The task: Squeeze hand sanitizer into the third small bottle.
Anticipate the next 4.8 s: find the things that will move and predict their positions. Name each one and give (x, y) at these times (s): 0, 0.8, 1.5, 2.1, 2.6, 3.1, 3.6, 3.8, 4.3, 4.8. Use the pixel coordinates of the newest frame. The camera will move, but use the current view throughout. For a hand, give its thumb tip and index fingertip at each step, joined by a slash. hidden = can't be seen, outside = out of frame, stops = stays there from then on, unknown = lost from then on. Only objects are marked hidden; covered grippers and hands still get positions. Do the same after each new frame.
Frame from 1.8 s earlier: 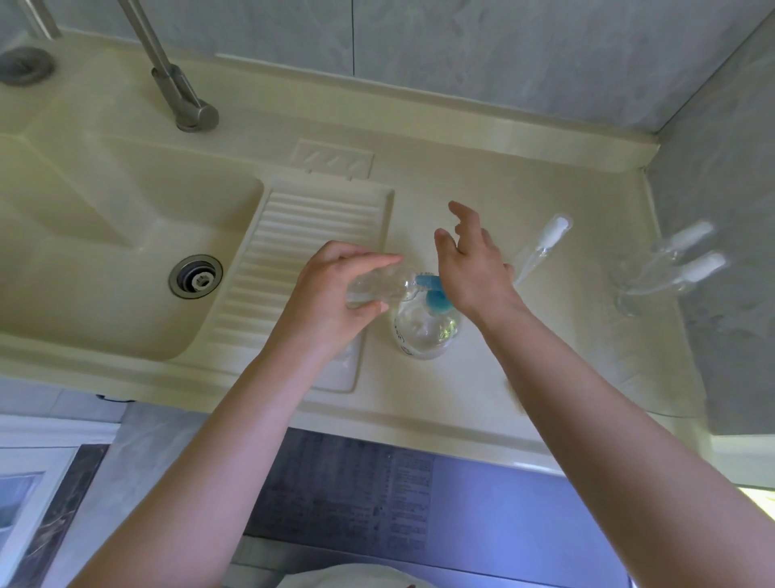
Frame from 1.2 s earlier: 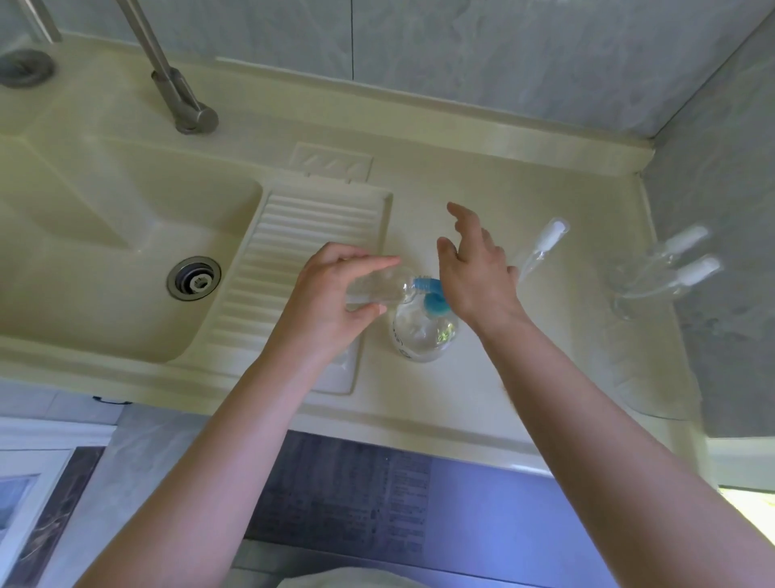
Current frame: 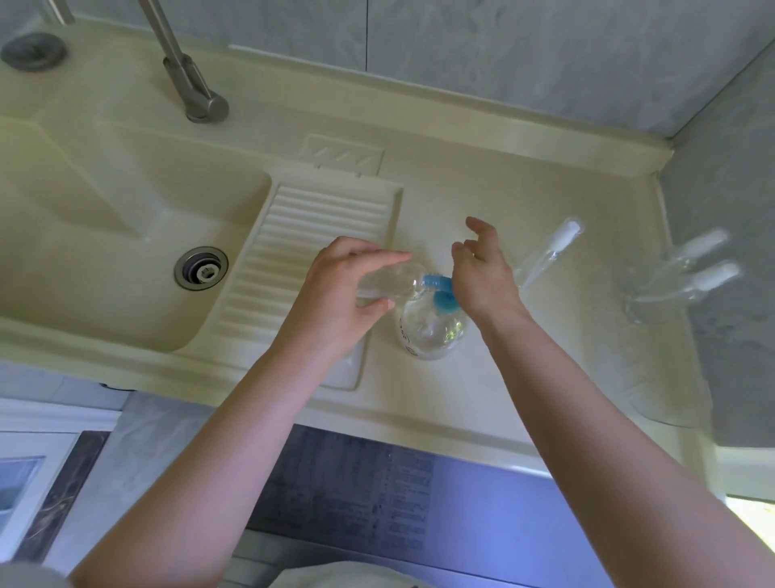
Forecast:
right hand: (463, 245)/(466, 215) (462, 256)/(453, 220) (459, 248)/(448, 213) (461, 260)/(436, 229) (459, 254)/(443, 225) (455, 251)/(442, 228) (449, 239)/(438, 223) (453, 245)/(435, 221) (457, 252)/(433, 228) (457, 256)/(434, 229)

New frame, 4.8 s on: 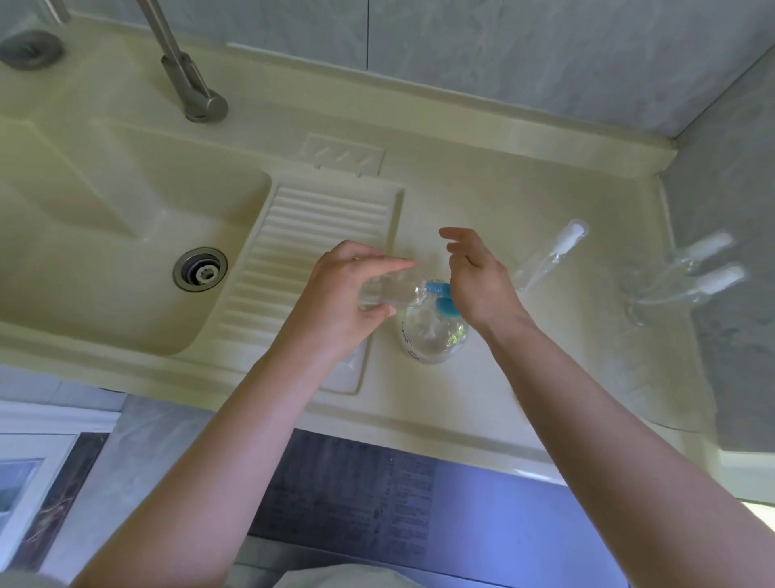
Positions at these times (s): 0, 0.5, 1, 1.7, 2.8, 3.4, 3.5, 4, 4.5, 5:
left hand: (391, 308)/(413, 258) (393, 306)/(413, 255) (392, 307)/(411, 254) (391, 309)/(410, 256) (394, 311)/(409, 253) (394, 320)/(381, 277) stops
right hand: (460, 258)/(437, 231) (458, 248)/(439, 227) (458, 244)/(445, 222) (462, 261)/(451, 220) (454, 242)/(453, 212) (454, 246)/(461, 205) (455, 247)/(465, 210) (456, 244)/(467, 210) (457, 236)/(460, 210) (453, 240)/(459, 209)

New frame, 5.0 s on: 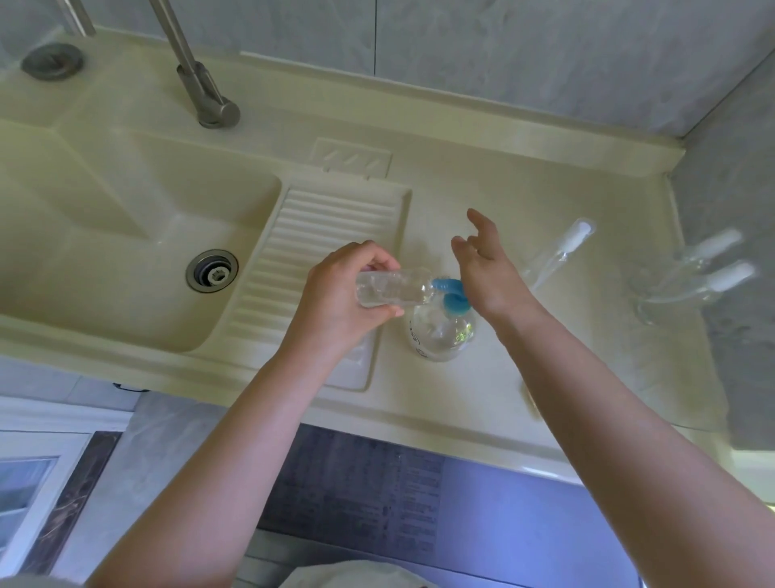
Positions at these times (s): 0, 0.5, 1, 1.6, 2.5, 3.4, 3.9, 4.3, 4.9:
right hand: (459, 239)/(466, 209) (464, 245)/(465, 213) (465, 249)/(460, 217) (464, 250)/(464, 216) (461, 254)/(459, 223) (466, 245)/(481, 211) (464, 243)/(475, 202) (463, 247)/(471, 207) (468, 257)/(463, 214)

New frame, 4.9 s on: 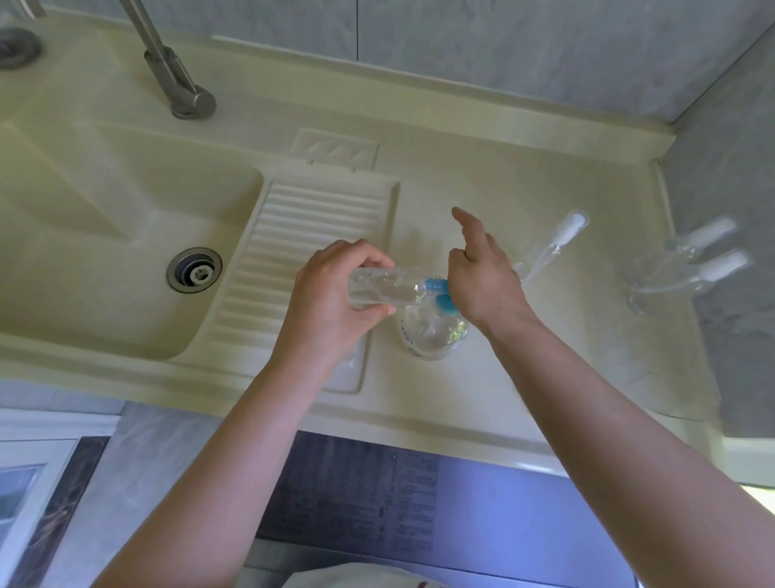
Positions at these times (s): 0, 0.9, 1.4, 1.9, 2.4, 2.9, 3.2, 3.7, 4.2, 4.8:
right hand: (461, 253)/(455, 208) (463, 222)/(463, 192) (467, 228)/(467, 188) (470, 232)/(467, 189) (461, 239)/(453, 204) (461, 228)/(458, 197) (463, 235)/(453, 200) (464, 238)/(462, 189) (465, 227)/(474, 179) (464, 228)/(463, 179)

